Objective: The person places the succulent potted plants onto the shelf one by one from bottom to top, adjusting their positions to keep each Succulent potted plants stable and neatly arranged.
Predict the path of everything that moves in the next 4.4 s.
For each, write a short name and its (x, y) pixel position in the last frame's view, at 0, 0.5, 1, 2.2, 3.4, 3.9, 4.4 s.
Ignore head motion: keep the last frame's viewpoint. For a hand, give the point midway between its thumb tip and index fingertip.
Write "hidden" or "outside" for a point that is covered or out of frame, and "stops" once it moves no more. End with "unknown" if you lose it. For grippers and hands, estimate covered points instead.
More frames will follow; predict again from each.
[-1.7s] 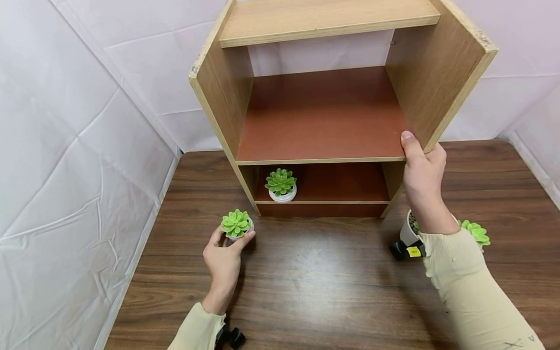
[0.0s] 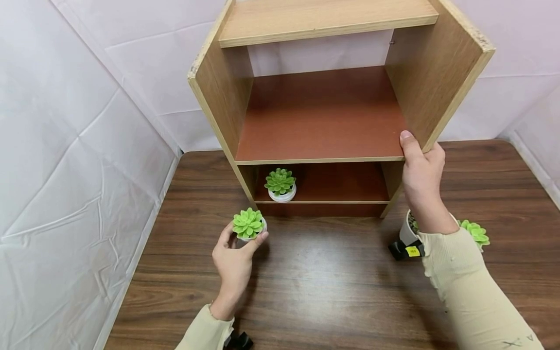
green succulent in small white pot: (249, 226) (251, 224) (255, 223) (269, 225) (288, 224) (296, 222) (301, 221)
left hand: (257, 223) (259, 221) (263, 220) (276, 222) (295, 222) (303, 220) (308, 219)

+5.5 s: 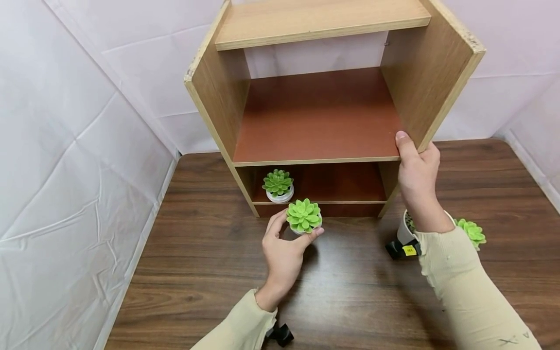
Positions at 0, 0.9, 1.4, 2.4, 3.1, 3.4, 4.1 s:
green succulent in small white pot: (304, 217) (311, 211) (316, 207) (323, 204) (331, 199) (333, 197) (334, 195)
left hand: (311, 216) (318, 211) (323, 207) (329, 202) (336, 197) stops

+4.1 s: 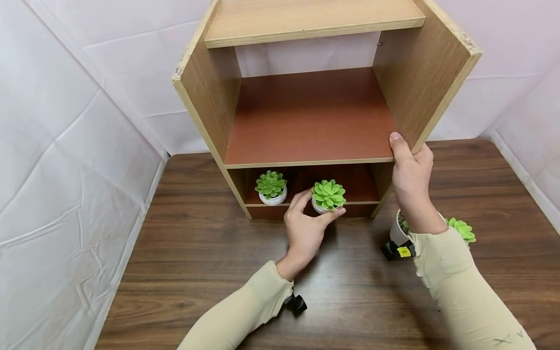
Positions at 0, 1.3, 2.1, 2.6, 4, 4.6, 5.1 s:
green succulent in small white pot: (328, 196) (330, 189) (335, 185) hidden (341, 183) stops

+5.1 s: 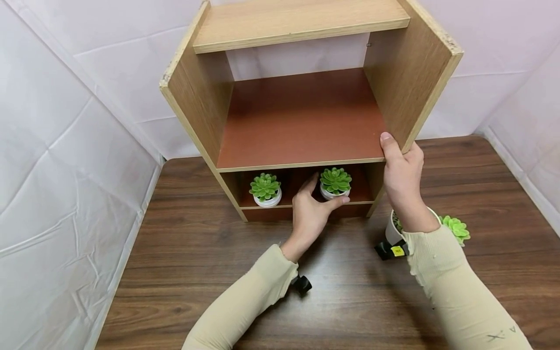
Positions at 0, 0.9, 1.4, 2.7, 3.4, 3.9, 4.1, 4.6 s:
left hand: (333, 183) (327, 189) (324, 195) (312, 208) (299, 213) (284, 210) (278, 210) (258, 206)

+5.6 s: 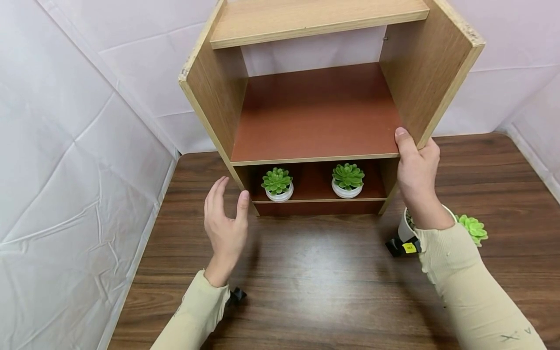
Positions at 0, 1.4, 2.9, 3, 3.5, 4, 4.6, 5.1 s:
left hand: (241, 184) (230, 151) (235, 137) (235, 138) (237, 138) (238, 136) stops

